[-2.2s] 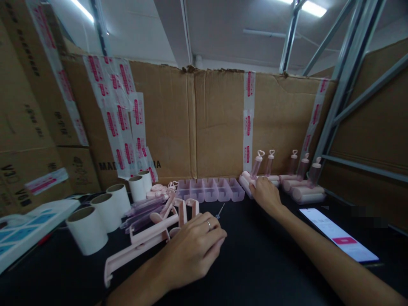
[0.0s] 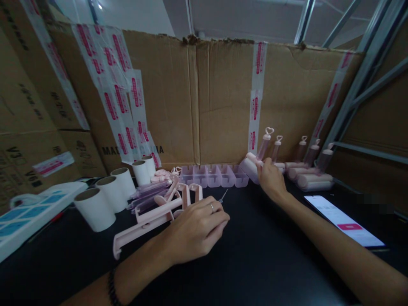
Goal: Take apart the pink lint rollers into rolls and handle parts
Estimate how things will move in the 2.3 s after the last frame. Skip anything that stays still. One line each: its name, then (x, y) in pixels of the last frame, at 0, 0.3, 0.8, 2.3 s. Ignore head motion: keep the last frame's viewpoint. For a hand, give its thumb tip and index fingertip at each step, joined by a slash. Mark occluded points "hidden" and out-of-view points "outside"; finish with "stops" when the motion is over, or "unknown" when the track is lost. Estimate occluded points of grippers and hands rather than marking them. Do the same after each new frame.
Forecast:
white lint roll: (251, 168) (251, 168) (253, 163) (180, 205)
pink roller frame with handle: (257, 162) (257, 161) (260, 157) (197, 198)
left hand: (224, 223)/(232, 224) (224, 223)/(232, 224) (224, 222)/(232, 224) (185, 187)/(188, 186)
right hand: (260, 165)/(264, 166) (261, 165)/(264, 166) (262, 163)/(265, 163) (268, 168)/(255, 170)

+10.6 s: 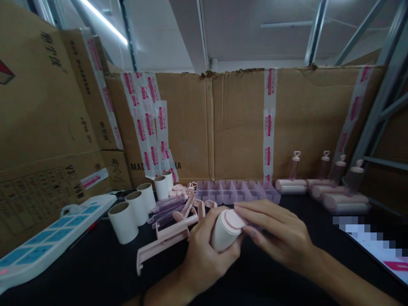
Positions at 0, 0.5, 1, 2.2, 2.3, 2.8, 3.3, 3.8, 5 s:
white lint roll: (223, 233) (227, 231) (233, 228) (242, 241) (242, 241) (236, 231) (238, 225) (237, 222) (234, 219)
pink roller frame with handle: (234, 221) (242, 222) (249, 222) (259, 235) (260, 235) (254, 225) (253, 221) (250, 219) (247, 218)
left hand: (239, 235)/(236, 218) (237, 236)/(236, 206) (238, 234)/(238, 212) (244, 246)/(250, 229) (242, 245)/(250, 229) (241, 237)/(245, 217) (235, 230)/(246, 210) (234, 228)/(243, 207) (232, 223)/(235, 210)
right hand: (246, 230)/(236, 214) (243, 233)/(238, 213) (248, 245)/(246, 216) (255, 250)/(257, 235) (255, 253)/(257, 235) (254, 238)/(247, 212) (262, 229)/(245, 211) (259, 228)/(246, 217) (254, 229)/(237, 209)

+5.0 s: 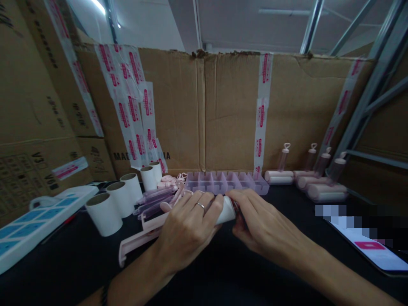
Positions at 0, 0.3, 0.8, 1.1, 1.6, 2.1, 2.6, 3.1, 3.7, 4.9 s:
white lint roll: (222, 209) (223, 209) (216, 205) (219, 204) (222, 216) (223, 227) (221, 223) (219, 209) stops
pink roller frame with handle: (235, 207) (235, 208) (230, 201) (232, 203) (238, 219) (241, 233) (240, 228) (236, 208) (238, 212) (242, 222)
left hand: (219, 213)/(223, 200) (218, 212)/(224, 201) (215, 209)/(218, 194) (217, 211)/(223, 190) (216, 222)/(232, 199) (229, 231)/(232, 211) (233, 234)/(229, 208) (222, 219)/(231, 194) (222, 221)/(228, 198) (219, 216)/(231, 198)
right hand: (242, 218)/(225, 199) (241, 217)/(225, 199) (237, 211)/(224, 194) (232, 219)/(230, 198) (236, 229)/(239, 213) (234, 247)/(244, 227) (230, 248)/(242, 223) (228, 229)/(225, 195) (231, 225)/(232, 206) (229, 225)/(236, 218)

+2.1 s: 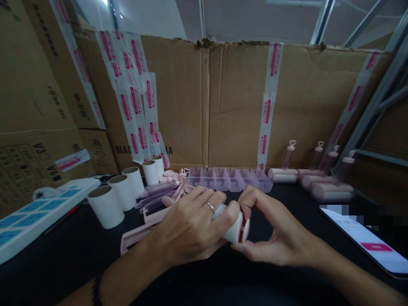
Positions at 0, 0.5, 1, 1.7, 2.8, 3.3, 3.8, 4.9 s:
white lint roll: (228, 223) (225, 218) (223, 204) (221, 204) (222, 201) (198, 198) (187, 189) (212, 199)
pink roller frame with handle: (245, 229) (245, 224) (240, 204) (242, 208) (246, 218) (237, 250) (233, 233) (235, 239)
round pink end cap: hidden hidden hidden hidden (237, 208) (210, 212) (187, 215) (227, 194)
left hand: (234, 227)/(236, 207) (238, 230)/(233, 203) (226, 215)/(236, 189) (226, 216)/(233, 193) (223, 212)/(237, 193) (207, 183)/(204, 169) (189, 171)/(193, 175) (223, 206)/(224, 187)
right hand: (238, 243)/(249, 223) (234, 245)/(248, 219) (232, 225)/(230, 191) (235, 221)/(237, 201) (232, 221)/(241, 214) (225, 220)/(230, 209) (213, 207)/(215, 204) (237, 203)/(227, 189)

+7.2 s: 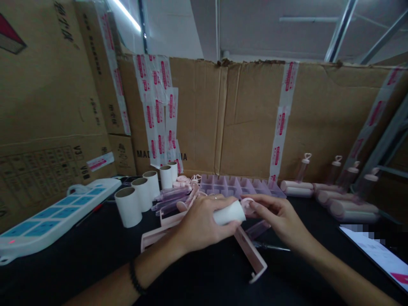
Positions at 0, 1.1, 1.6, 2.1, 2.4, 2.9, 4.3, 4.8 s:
white lint roll: (228, 214) (228, 232) (227, 229) (194, 191) (194, 189) (204, 194) (210, 199) (209, 198)
round pink end cap: (248, 206) hidden (171, 183) (155, 185) hidden hidden hidden hidden
left hand: (239, 222)/(243, 207) (234, 250)/(232, 211) (233, 245)/(234, 208) (201, 188)/(197, 172) (190, 172)/(193, 167) (201, 174)/(207, 179) (206, 176)/(207, 185) (206, 178)/(206, 184)

